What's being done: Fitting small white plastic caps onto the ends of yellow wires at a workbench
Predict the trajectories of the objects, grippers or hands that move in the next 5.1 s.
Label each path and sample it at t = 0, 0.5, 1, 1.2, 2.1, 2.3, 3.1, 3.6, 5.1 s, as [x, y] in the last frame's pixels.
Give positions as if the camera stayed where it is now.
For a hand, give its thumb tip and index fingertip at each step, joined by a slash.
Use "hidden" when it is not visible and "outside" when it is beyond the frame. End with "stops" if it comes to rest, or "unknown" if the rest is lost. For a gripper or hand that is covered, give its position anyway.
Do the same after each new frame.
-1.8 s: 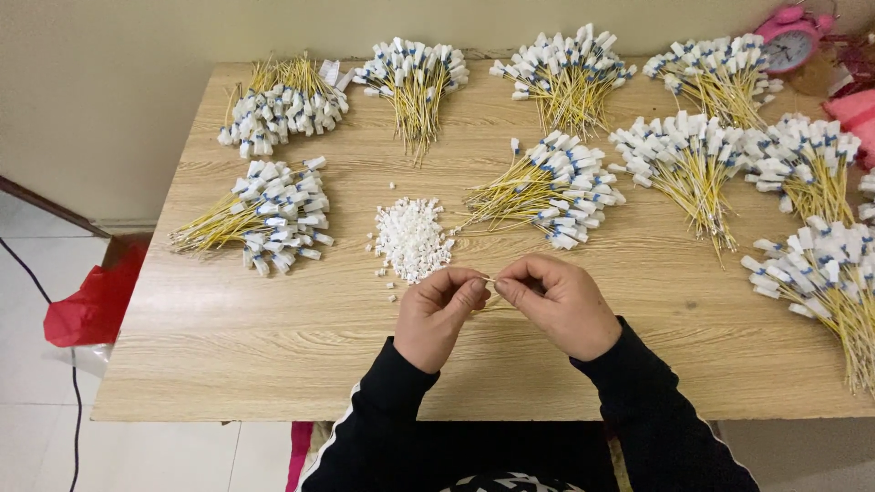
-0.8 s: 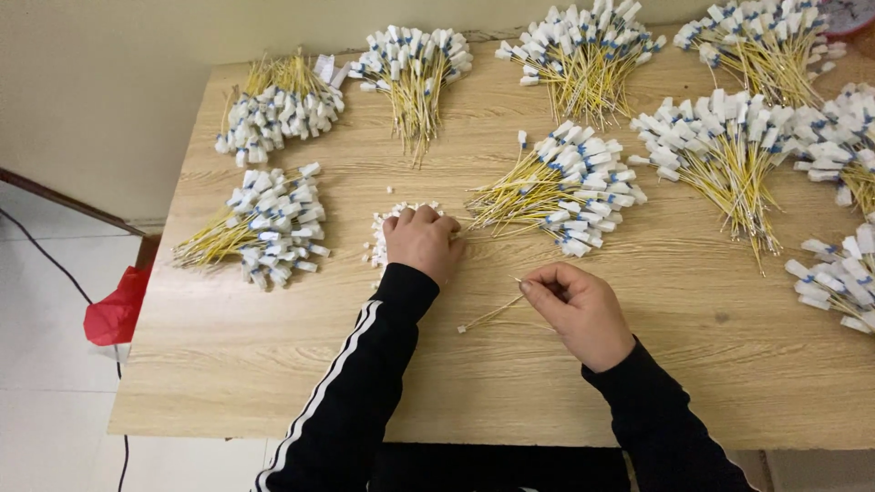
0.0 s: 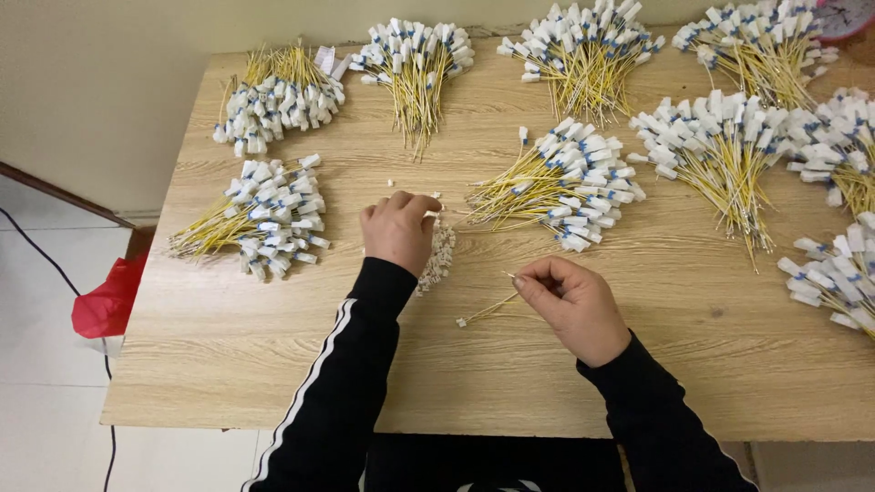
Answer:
yellow wire with white connector: [517, 277] [516, 281] [507, 277] [508, 281] [522, 303] [520, 306] [515, 306] [496, 295] [503, 300]
left hand: [434, 222]/[436, 212] [457, 242]/[448, 235] [458, 244]/[456, 237] [463, 246]/[460, 240] [478, 282]/[492, 277] [476, 285]/[492, 279] [487, 291]/[497, 284] [473, 279]/[486, 274] [471, 296]/[474, 290]
right hand: [516, 282]/[515, 279] [518, 283]/[514, 281] [512, 281]/[508, 277] [512, 284]/[507, 279] [506, 299]/[507, 301] [504, 299]/[503, 302] [499, 299]/[499, 306] [498, 310]/[491, 304] [516, 287]/[518, 282]

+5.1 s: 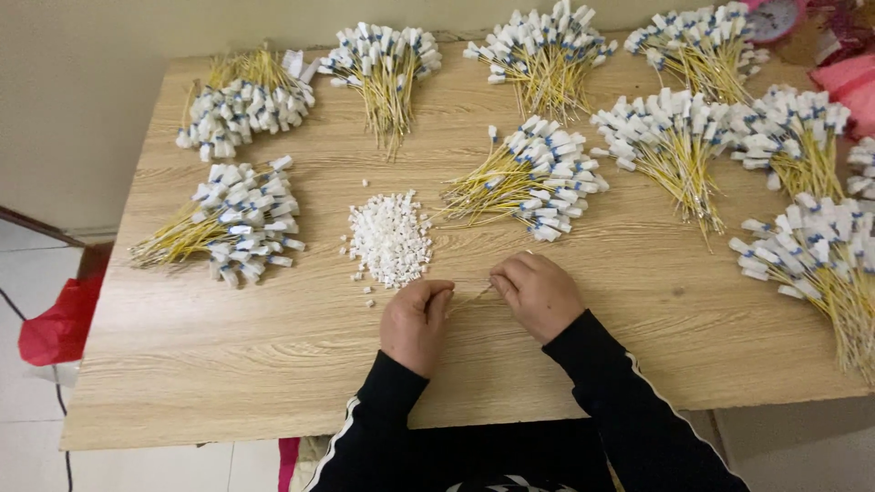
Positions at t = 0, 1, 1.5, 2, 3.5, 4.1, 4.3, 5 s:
yellow wire with white connector: hidden [505, 239] [526, 269] [479, 292] [498, 262] [503, 275] [501, 285] [494, 295]
small white plastic cap: hidden hidden hidden hidden hidden [456, 259] [457, 273] [464, 289]
left hand: [450, 290]/[452, 284] [503, 274]/[492, 236] [471, 280]/[474, 278] [474, 293]/[476, 295] [428, 225]/[421, 223] [457, 263]/[452, 250] [461, 279]/[455, 262] [463, 296]/[463, 279]
right hand: [493, 278]/[495, 274] [538, 251]/[538, 236] [572, 268]/[571, 252] [483, 296]/[479, 290] [497, 263]/[496, 262] [483, 276]/[486, 270] [477, 283]/[479, 280] [481, 297]/[480, 298]

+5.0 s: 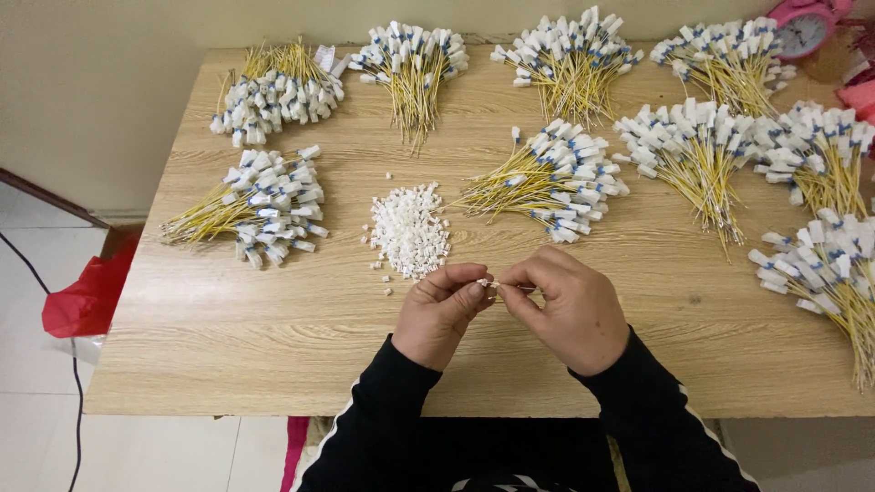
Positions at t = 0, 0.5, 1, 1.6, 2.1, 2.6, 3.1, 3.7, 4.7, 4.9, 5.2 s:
left hand: [482, 289]/[482, 272] [480, 292]/[481, 277] [480, 289]/[481, 275] [472, 281]/[480, 270] [474, 285]/[480, 273] [482, 288]/[483, 277] [473, 291]/[475, 284] [472, 295]/[475, 289] [526, 264]/[526, 252] [491, 267]/[492, 266] [476, 270]/[481, 277]
right hand: [502, 287]/[502, 288] [501, 288]/[501, 291] [492, 286]/[490, 284] [503, 280]/[505, 285] [502, 280]/[504, 286] [501, 283]/[506, 289] [508, 275]/[510, 268] [574, 176]/[577, 167] [541, 262]/[540, 240] [581, 255]/[585, 231] [553, 259]/[555, 243]

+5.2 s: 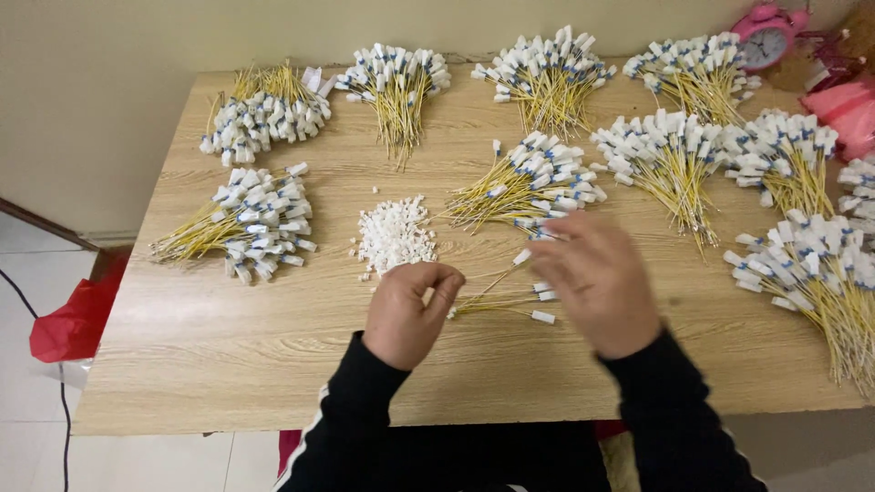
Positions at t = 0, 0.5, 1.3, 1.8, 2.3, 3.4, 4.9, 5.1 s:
yellow wire with white connector: [499, 271] [476, 288] [501, 272] [505, 267] [510, 286] [506, 292] [481, 282] [483, 284]
left hand: [459, 276]/[465, 283] [470, 291]/[473, 285] [436, 243]/[425, 235] [436, 235]/[432, 231] [452, 272]/[464, 263] [458, 282]/[469, 274] [452, 276]/[462, 272] [452, 278]/[462, 272]
right hand: [531, 263]/[533, 248] [481, 289]/[478, 286] [502, 277]/[498, 273] [506, 271]/[502, 268] [487, 282]/[489, 278] [489, 290]/[488, 293] [484, 289]/[477, 284] [483, 287]/[481, 285]

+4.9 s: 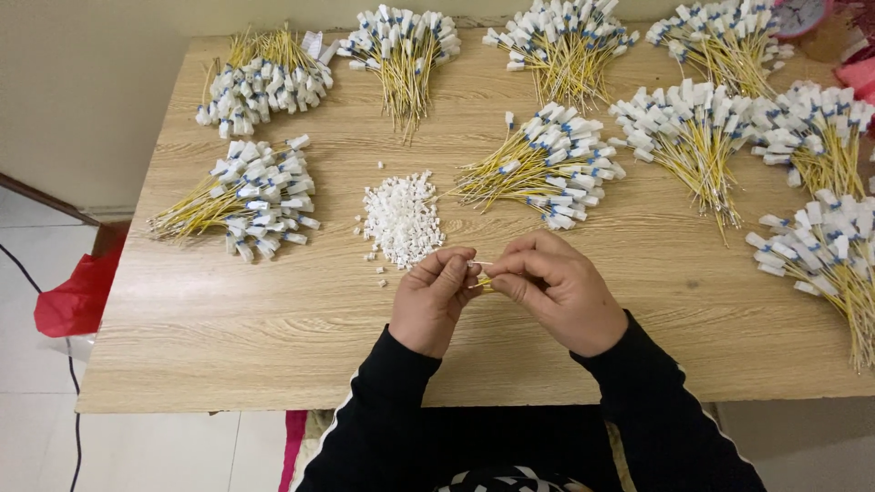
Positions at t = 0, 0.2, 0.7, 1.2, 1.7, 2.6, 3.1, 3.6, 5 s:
yellow wire with white connector: [492, 265] [494, 267] [495, 267] [499, 270] [501, 274] [505, 283] [505, 283] [505, 283] hidden
yellow wire with white connector: hidden hidden hidden hidden hidden hidden [475, 180] [490, 195] [485, 292]
left hand: [461, 258]/[472, 253] [461, 261]/[472, 254] [463, 262]/[474, 255] [467, 265]/[478, 259] [467, 265]/[478, 259] [463, 274]/[468, 270] [447, 272]/[451, 264] [475, 221]/[461, 182] [482, 301]/[482, 296]
right hand: [497, 273]/[490, 268] [495, 271]/[494, 269] [494, 273]/[498, 269] [498, 271]/[502, 274] [497, 273]/[505, 277] [515, 227]/[518, 227] [492, 174]/[501, 164] [526, 185]/[531, 174] [493, 292]/[490, 297]

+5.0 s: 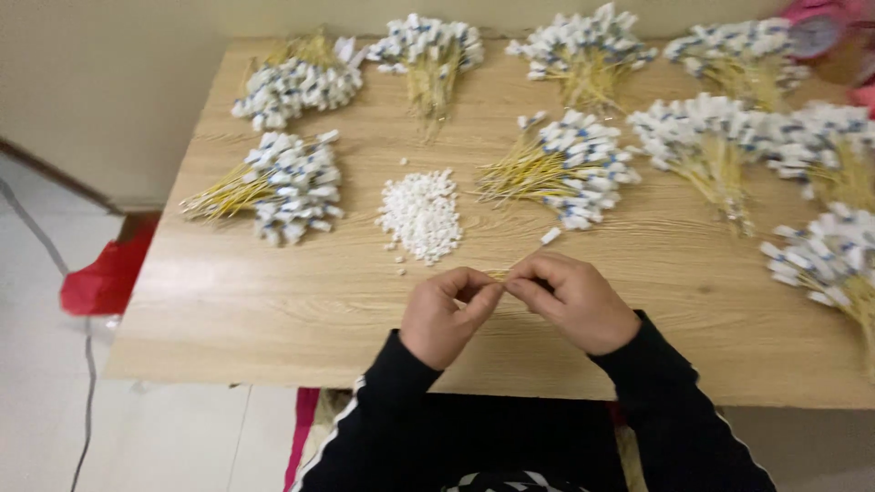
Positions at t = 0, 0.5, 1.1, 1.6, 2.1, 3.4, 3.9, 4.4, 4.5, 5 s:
yellow wire with white connector: [502, 280] [512, 268] [518, 263] [519, 259] [533, 258] [524, 269] [513, 257] stops
left hand: [499, 289]/[499, 285] [453, 276]/[447, 269] [466, 234]/[458, 231] [471, 235]/[470, 229] [478, 249]/[489, 241] [489, 257]/[496, 250] stops
right hand: [510, 278]/[507, 284] [517, 270]/[515, 273] [521, 264]/[519, 268] [519, 261]/[518, 262] [513, 256]/[516, 253] [515, 260]/[517, 265] [512, 259]/[511, 256] [523, 251]/[524, 258] stops

